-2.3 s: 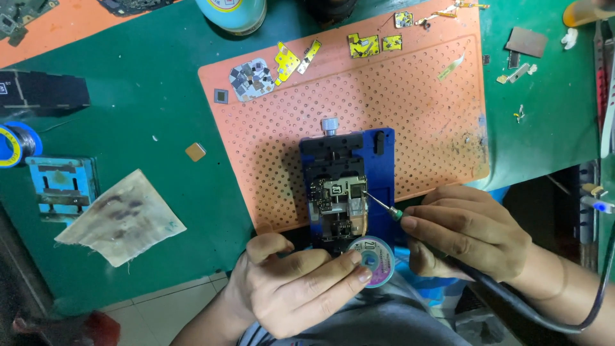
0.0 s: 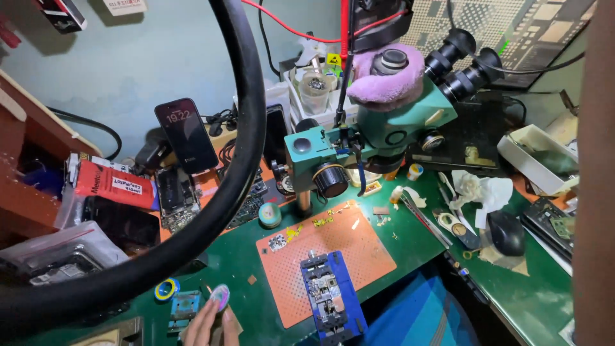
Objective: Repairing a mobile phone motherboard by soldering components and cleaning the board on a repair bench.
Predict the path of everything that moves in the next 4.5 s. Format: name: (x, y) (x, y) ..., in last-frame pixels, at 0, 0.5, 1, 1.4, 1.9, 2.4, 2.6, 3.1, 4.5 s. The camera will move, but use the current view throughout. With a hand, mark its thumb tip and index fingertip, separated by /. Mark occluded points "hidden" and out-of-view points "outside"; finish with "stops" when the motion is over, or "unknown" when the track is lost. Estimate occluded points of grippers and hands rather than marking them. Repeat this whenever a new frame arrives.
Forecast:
blue PCB holder with phone motherboard: (332, 298) (332, 298) (332, 298) (325, 293) (327, 294) (312, 281) (312, 270) (307, 272) (307, 272)
metal tweezers: (425, 219) (425, 219) (425, 219) (425, 219) (425, 219) (425, 219) (425, 219) (425, 219) (420, 329)
left hand: (225, 312)/(213, 303) (235, 308)/(219, 310) (245, 305)/(242, 302) (386, 344)/(327, 302) (382, 327)/(328, 293) (321, 324)/(290, 266) (311, 314)/(291, 262) (301, 336)/(300, 333) (330, 330)/(321, 322)

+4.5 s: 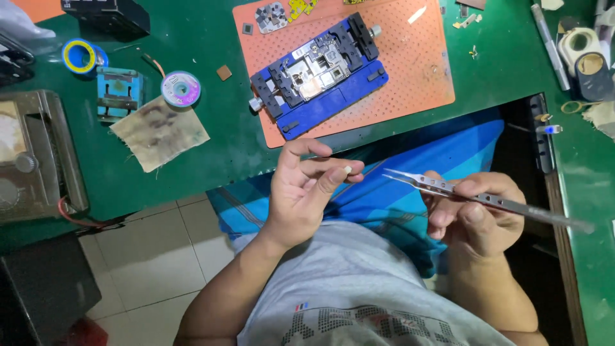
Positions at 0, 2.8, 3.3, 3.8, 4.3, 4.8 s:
metal tweezers: (480, 199) hidden hidden hidden (456, 139) (423, 151)
small cotton wad: (348, 170) hidden hidden hidden (396, 101) (373, 98)
left hand: (338, 173)/(327, 158) (325, 123)/(250, 51) (324, 125)/(256, 53) (322, 122)/(254, 50) (329, 118)/(269, 49) (328, 112)/(270, 48)
right hand: (473, 213)/(464, 188) outside unknown

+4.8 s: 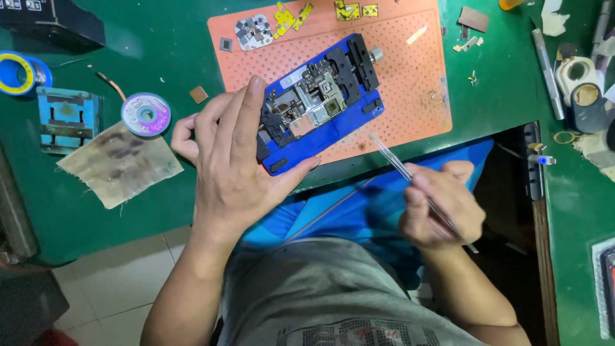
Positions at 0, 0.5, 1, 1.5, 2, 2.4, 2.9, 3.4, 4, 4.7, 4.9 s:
metal tweezers: (425, 195) (368, 166) (375, 164) (365, 161) (369, 167) (377, 167) (377, 168) (366, 168) (389, 171) (358, 168) (357, 170)
small cotton wad: (373, 137) (329, 112) (336, 103) (327, 103) (331, 112) (340, 110) (340, 109) (335, 111) (331, 117) (326, 106) (325, 108)
right hand: (416, 185)/(421, 172) (366, 159)/(369, 151) (362, 158)/(362, 150) (360, 158)/(362, 151) (361, 162)/(362, 157) (369, 161)/(370, 155) (370, 166)/(371, 158) (364, 162)/(363, 158) (376, 170)/(380, 155) (345, 166)/(355, 156) (344, 165)/(352, 157)

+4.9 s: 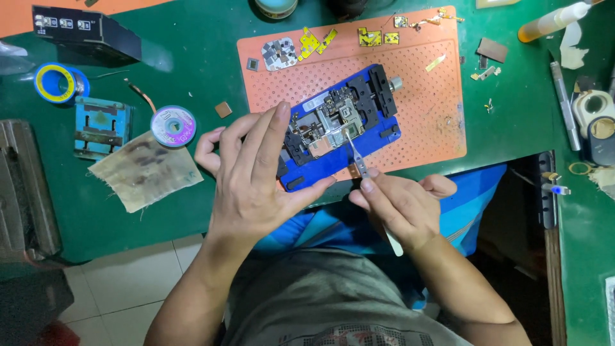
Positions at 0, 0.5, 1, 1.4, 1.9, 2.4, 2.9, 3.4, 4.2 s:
metal tweezers: (372, 192) (378, 187) (384, 190) (383, 191) (386, 193) (399, 195) (403, 196) (407, 192) (391, 191)
small cotton wad: (345, 132) (352, 125) (355, 132) stops
right hand: (359, 187)/(368, 180) (367, 182)/(370, 176) (374, 187)/(376, 181) (373, 189)/(376, 183) (380, 189)/(380, 183) (387, 191)/(389, 183) (390, 200)/(398, 182) (395, 197)/(398, 174) (382, 190)/(386, 177)

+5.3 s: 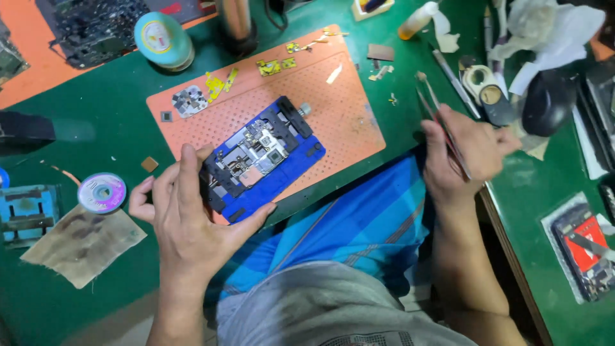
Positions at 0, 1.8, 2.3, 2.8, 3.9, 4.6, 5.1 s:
blue PCB holder with phone motherboard: (261, 161) (241, 166) (238, 153) (235, 157) (229, 162) stops
metal tweezers: (445, 130) (426, 107) stops
small cotton wad: (421, 77) (418, 53) stops
white tissue: (569, 38) hidden (240, 171) (243, 183) (242, 191) (243, 191) (257, 205)
left hand: (274, 204)/(191, 153) (225, 178)/(222, 112) (230, 177)/(201, 95) (226, 177)/(190, 88) (221, 177)/(182, 90) (227, 175)/(182, 91) (231, 186)/(186, 91)

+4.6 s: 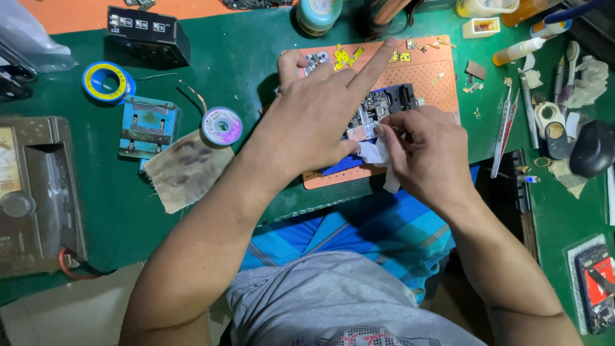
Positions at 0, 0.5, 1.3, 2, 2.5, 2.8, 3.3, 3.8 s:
blue PCB holder with phone motherboard: (365, 127) (369, 126) (389, 110) (385, 104) (387, 110) (391, 113) (391, 122) (404, 131)
white tissue: (381, 153) (399, 167) (404, 169) (414, 125) (399, 115) (405, 115) (557, 151) hidden
left hand: (359, 137)/(389, 46) (359, 148)/(394, 47) (399, 168)/(390, 165) (394, 121)/(381, 124) (391, 91)/(389, 92) (394, 101)/(392, 88) (379, 176)/(412, 60) (388, 175)/(430, 63)
right hand: (382, 126)/(386, 125) (403, 145)/(408, 140) (413, 189)/(414, 180) (422, 115)/(427, 113) (392, 134)/(397, 114) (401, 134)/(401, 116) (575, 133)/(571, 113) (526, 131)/(533, 149)

